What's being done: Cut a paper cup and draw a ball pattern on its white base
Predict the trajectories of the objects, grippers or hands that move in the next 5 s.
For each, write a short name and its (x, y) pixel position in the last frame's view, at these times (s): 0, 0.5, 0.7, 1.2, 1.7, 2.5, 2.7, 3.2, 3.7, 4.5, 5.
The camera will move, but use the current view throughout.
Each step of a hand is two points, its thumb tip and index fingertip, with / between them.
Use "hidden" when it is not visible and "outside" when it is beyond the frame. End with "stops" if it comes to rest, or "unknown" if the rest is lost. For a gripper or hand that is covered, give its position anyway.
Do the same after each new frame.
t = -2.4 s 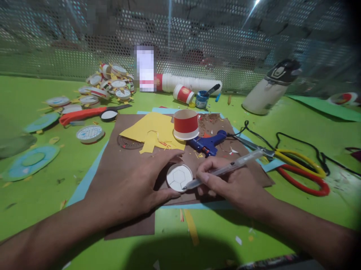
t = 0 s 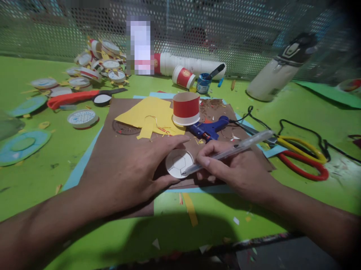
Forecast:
clear gel pen: (227, 154) (227, 155) (226, 155) (232, 145) (233, 149) (227, 153) stops
left hand: (178, 174)/(185, 144) (178, 175)/(188, 143) (176, 174)/(188, 141) (185, 195)/(189, 138) (177, 177)/(182, 135) stops
right hand: (196, 160)/(201, 166) (196, 165)/(200, 169) (196, 162)/(202, 169) (202, 142)/(201, 148) (200, 149)/(203, 156) (194, 159)/(200, 162) (194, 160)/(199, 163) stops

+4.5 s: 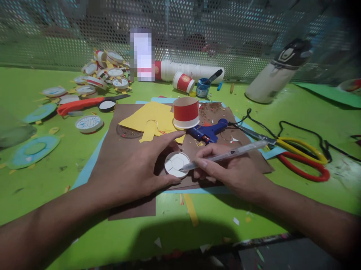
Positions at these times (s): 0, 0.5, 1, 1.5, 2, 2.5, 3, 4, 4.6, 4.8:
clear gel pen: (224, 156) (224, 157) (224, 157) (224, 157) (223, 156) (224, 157) (224, 159) (224, 160) (224, 158) (234, 147)
left hand: (177, 177)/(181, 137) (177, 177)/(181, 136) (178, 176)/(182, 136) (176, 177)/(182, 137) (178, 177)/(184, 139) (177, 177)/(184, 139) (176, 177)/(187, 139) (177, 175)/(192, 142) (174, 177)/(190, 140) (175, 178)/(188, 135)
right hand: (193, 162)/(197, 166) (194, 163)/(198, 167) (193, 162)/(198, 167) (194, 164)/(198, 170) (192, 163)/(197, 166) (193, 164)/(198, 169) (195, 165)/(199, 171) (196, 166)/(200, 172) (196, 163)/(200, 170) (203, 145)/(203, 151)

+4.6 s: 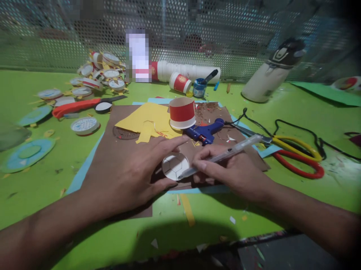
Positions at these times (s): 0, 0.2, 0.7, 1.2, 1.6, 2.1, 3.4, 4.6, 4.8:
clear gel pen: (219, 157) (228, 147) (226, 147) (223, 151) (221, 153) (220, 156) (218, 157) (218, 159) (219, 160)
left hand: (171, 177)/(186, 140) (172, 178)/(184, 136) (179, 186)/(180, 139) (174, 181)/(178, 137) (174, 178)/(178, 139) (172, 178)/(178, 140) (172, 178)/(176, 140) stops
right hand: (192, 163)/(197, 170) (199, 145)/(199, 151) (201, 147)/(207, 157) (197, 152)/(200, 159) (193, 161)/(199, 162) (192, 162)/(197, 164) (191, 164)/(196, 167) (192, 166)/(196, 171) (192, 167)/(196, 171)

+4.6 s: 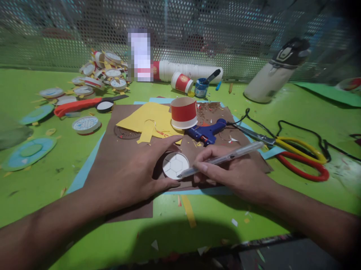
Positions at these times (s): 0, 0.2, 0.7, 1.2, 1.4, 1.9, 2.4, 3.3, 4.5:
left hand: (175, 179)/(178, 141) (176, 179)/(179, 140) (175, 177)/(182, 141) (173, 179)/(181, 141) (173, 180)/(183, 141) (175, 179)/(187, 142) (174, 177)/(186, 143) (175, 182)/(184, 151) (181, 179)/(181, 143)

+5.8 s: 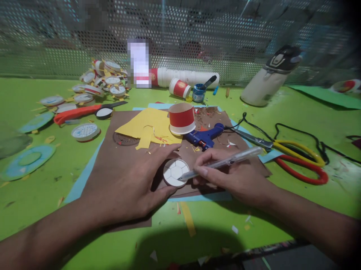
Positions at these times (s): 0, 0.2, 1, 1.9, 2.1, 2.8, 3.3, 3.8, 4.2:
right hand: (193, 171)/(197, 173) (192, 170)/(196, 174) (193, 170)/(197, 173) (193, 170)/(198, 174) (192, 171)/(198, 174) (192, 172)/(198, 176) (193, 170)/(198, 174) (193, 173)/(198, 178) (196, 176)/(199, 180)

